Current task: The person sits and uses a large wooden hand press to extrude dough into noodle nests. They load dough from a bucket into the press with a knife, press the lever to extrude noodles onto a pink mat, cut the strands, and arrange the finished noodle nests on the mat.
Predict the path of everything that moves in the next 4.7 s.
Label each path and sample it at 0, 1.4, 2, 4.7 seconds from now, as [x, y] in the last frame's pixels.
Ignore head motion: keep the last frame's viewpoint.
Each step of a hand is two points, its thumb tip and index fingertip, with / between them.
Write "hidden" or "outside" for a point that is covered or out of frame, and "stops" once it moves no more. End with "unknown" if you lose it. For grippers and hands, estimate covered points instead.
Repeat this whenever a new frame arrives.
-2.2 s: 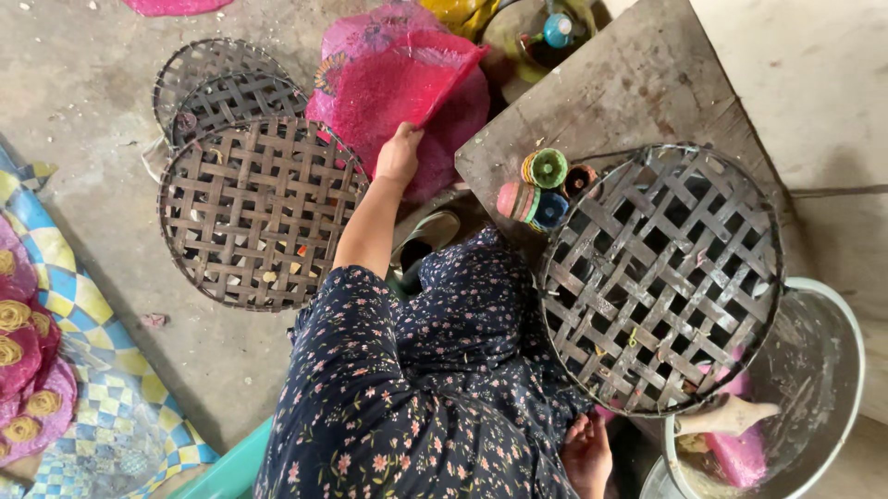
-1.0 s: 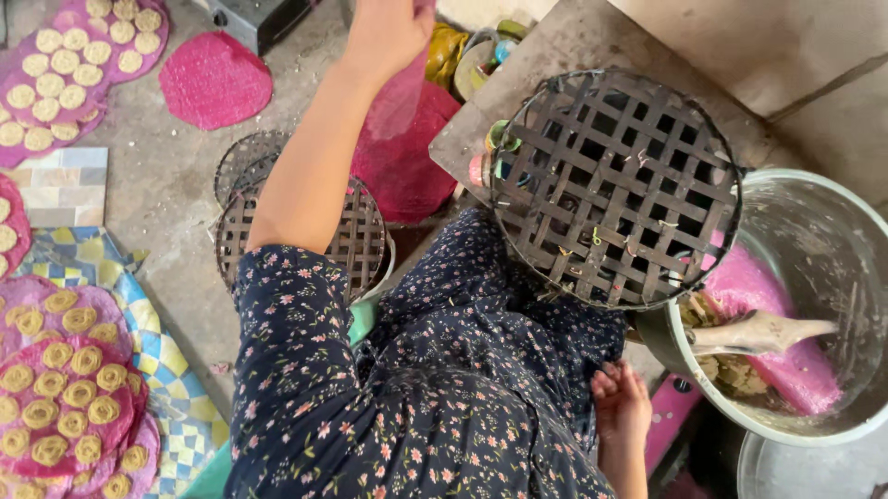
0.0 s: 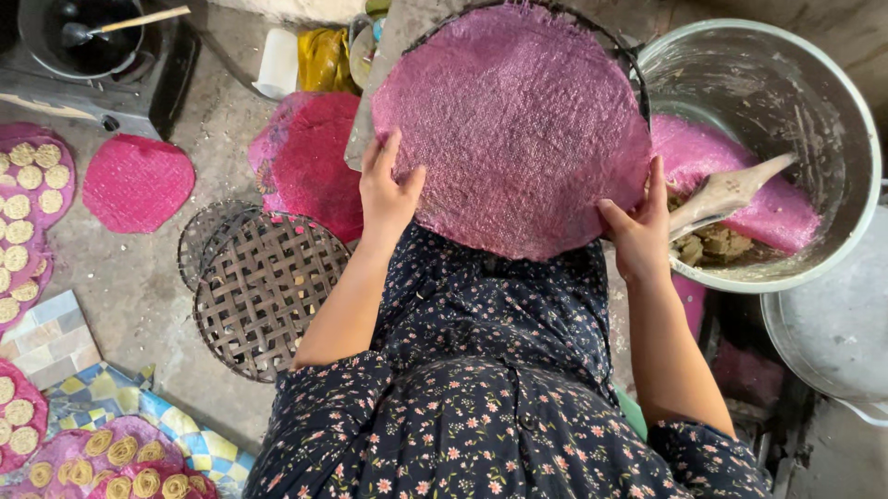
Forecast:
wooden press handle with white plunger: [726, 194] [726, 194] [721, 221] [606, 192]
wooden press handle with metal barrel: [710, 218] hidden hidden [570, 160]
left hand: [418, 169]/[394, 130] [402, 178]/[379, 146] [366, 201]/[352, 172] [516, 43]/[573, 56]
right hand: [603, 201]/[658, 152] [703, 199]/[746, 173] [677, 215]/[749, 226] [704, 281]/[687, 277]

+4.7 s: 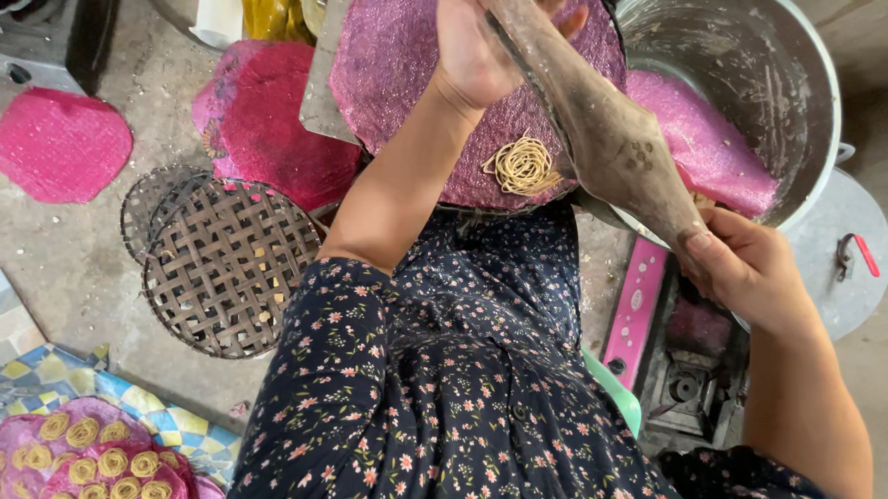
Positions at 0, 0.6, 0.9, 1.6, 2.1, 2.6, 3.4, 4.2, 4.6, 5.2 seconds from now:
wooden press handle with white plunger: [610, 139] [640, 116] [661, 106] [305, 150] [316, 144] [320, 150] [328, 152] [583, 143] [735, 212] [781, 255]
wooden press handle with metal barrel: [552, 111] [591, 119] [606, 119] [362, 164] [380, 178] [387, 182] [392, 179] [584, 171] [559, 175] [474, 92]
left hand: outside [558, 103]/[552, 110] [537, 153]/[532, 107] [381, 133]/[369, 108] [385, 138]/[365, 102] [389, 142]/[362, 93] [385, 152]/[336, 88] [565, 179]/[554, 159] [536, 188]/[539, 164] [515, 113]/[527, 28]
right hand: [694, 230]/[674, 228] [697, 212]/[675, 209] [713, 204]/[688, 208] [498, 187]/[498, 158] [501, 169]/[501, 157] [546, 182]/[526, 178] [573, 137]/[554, 124] [582, 141]/[623, 75] [761, 145]/[843, 72] outside

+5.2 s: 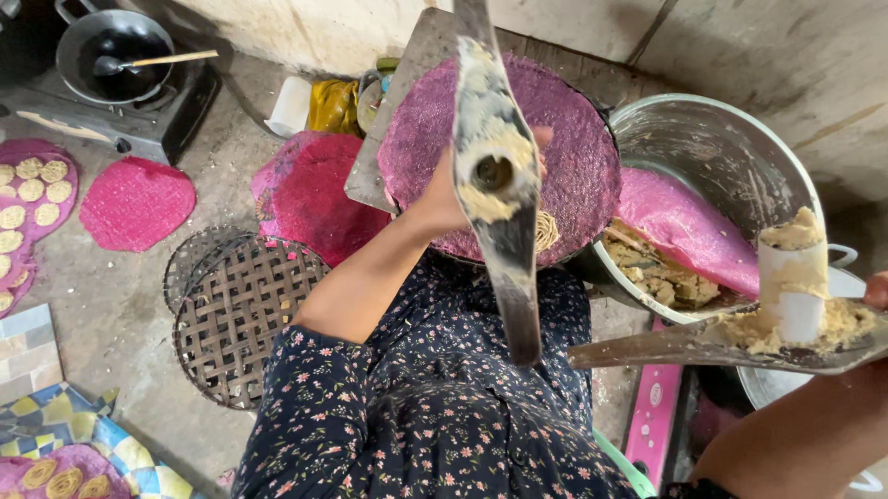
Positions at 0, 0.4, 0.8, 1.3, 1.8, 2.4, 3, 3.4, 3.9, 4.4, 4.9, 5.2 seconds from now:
wooden press handle with white plunger: [784, 340] [748, 299] [719, 267] [721, 179] [606, 82] [606, 94] [602, 142] [575, 123] [618, 176] [603, 175] [540, 176] [569, 226]
wooden press handle with metal barrel: [494, 173] [360, 81] [379, 96] [485, 188] [434, 155] [438, 167] [433, 182] [428, 181] [439, 183] [428, 173] [384, 144] [433, 153]
wooden knife: [627, 238] [627, 238] [627, 238] [627, 238] [627, 238] [627, 238] [627, 238] [627, 238] [627, 238] [627, 238] [627, 238] [611, 228]
left hand: [526, 190]/[537, 131] [333, 56]/[417, 33] [413, 102]/[458, 73] [513, 202]/[549, 117] [448, 144]/[477, 114] [454, 151]/[487, 127] [462, 172]/[485, 137] [451, 169]/[483, 137] [469, 190]/[495, 146] [465, 191]/[479, 146] [408, 173]/[426, 125] [449, 199]/[470, 153]

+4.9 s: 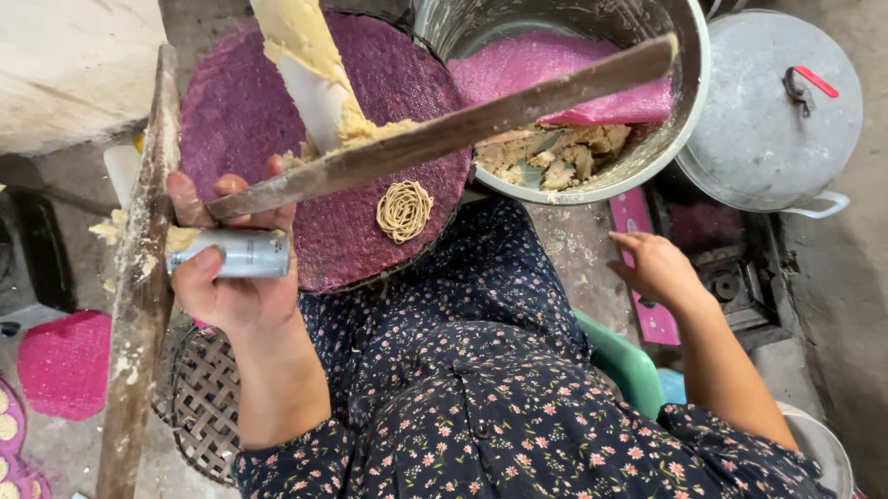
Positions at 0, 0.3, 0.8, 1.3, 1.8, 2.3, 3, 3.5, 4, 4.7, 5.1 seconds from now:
wooden press handle with white plunger: [361, 155] [415, 202] [472, 217] [505, 210] [511, 212] [498, 211] [498, 210] [492, 206] [491, 201] [484, 206] [481, 204]
wooden press handle with metal barrel: [150, 252] [192, 245] [372, 188] [470, 138] [478, 132] [456, 139] [458, 139] [446, 140] [432, 134] [427, 136] [420, 136]
wooden knife: [505, 137] [488, 135] [627, 137] [682, 116] [649, 122] [627, 130] [632, 139] [579, 159] [568, 163] [586, 161] [556, 161]
left hand: [209, 257]/[183, 195] [262, 268]/[237, 214] [430, 204]/[421, 161] [478, 171]/[478, 121] [479, 154]/[482, 109] [464, 165]/[466, 120] [465, 169]/[467, 120] [462, 176]/[460, 129] [458, 172]/[452, 115] [451, 177]/[449, 123] [446, 173]/[443, 122]
right hand: [611, 263]/[612, 232] [505, 140]/[501, 128] [631, 152]/[639, 145] [698, 111]/[708, 118] [662, 127]/[662, 131] [614, 138]/[628, 146] [624, 145]/[635, 156] [563, 172]/[568, 166] [531, 171]/[539, 164] [599, 170]/[601, 175] [520, 163]/[524, 164]

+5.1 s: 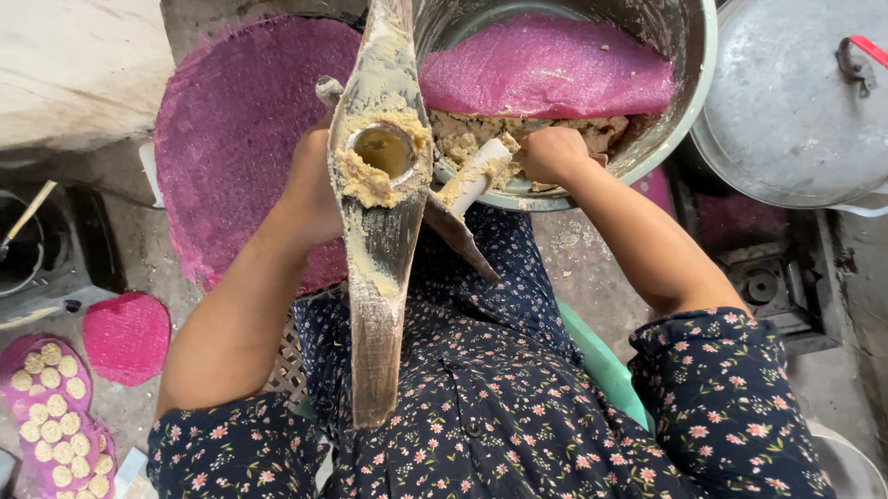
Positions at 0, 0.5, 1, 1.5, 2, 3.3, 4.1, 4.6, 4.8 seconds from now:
wooden press handle with white plunger: [447, 219] [429, 218] [447, 224] [446, 226] [436, 224] [442, 226] [459, 225] [479, 177] [481, 176]
wooden press handle with metal barrel: [382, 152] [353, 153] [389, 156] [386, 153] [378, 152] [383, 154] [416, 140] [504, 107] [482, 98]
wooden knife: [555, 159] [570, 151] [628, 126] [579, 153] [599, 151] [570, 168] [677, 99] [656, 6] [595, 80]
left hand: [411, 189]/[405, 137] [383, 193]/[372, 146] [414, 192]/[404, 137] [410, 197]/[402, 137] [399, 184]/[387, 130] [405, 194]/[401, 142] [422, 173]/[416, 135] [471, 127]/[470, 108] [454, 111]/[454, 97]
right hand: [523, 160]/[529, 160] [584, 161]/[582, 151] [624, 134]/[626, 140] [565, 157]/[558, 156] [607, 161]/[606, 143] [559, 174]/[582, 172] [709, 119]/[699, 101] [574, 60]/[553, 20] [548, 94]/[532, 75]

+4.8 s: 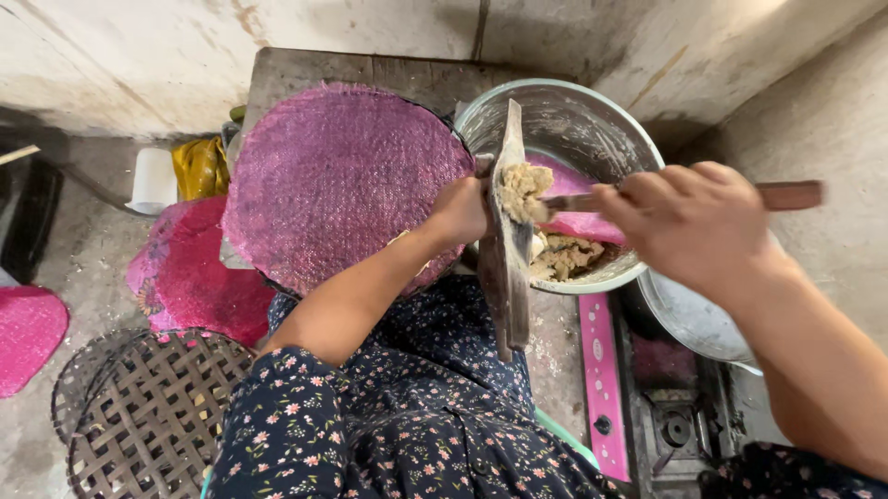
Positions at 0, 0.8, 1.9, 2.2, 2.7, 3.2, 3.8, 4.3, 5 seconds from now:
wooden press handle with white plunger: [493, 263] [499, 260] [529, 260] [501, 263] [508, 285] [556, 284] [542, 272] [530, 274] [425, 270]
wooden press handle with metal barrel: [511, 205] [516, 187] [499, 162] [528, 204] [519, 211] [533, 189] [512, 174] [498, 169] [287, 182]
wooden knife: [645, 200] [659, 185] [601, 250] [645, 212] [632, 209] [572, 212] [592, 246] [575, 248] [561, 294]
left hand: [487, 207]/[487, 198] [489, 193]/[488, 186] [508, 177]/[503, 169] [514, 210]/[520, 192] [510, 214]/[506, 205] [526, 197]/[519, 179] [513, 188]/[506, 185] [495, 183]/[486, 174] [350, 216]/[354, 156]
right hand: [610, 201]/[603, 186] [618, 190]/[614, 176] [615, 261]/[621, 246] [674, 221]/[668, 207] [600, 221]/[582, 206] [589, 244]/[594, 228] [597, 252]/[612, 238] [588, 262]/[597, 241] [507, 255]/[397, 269]

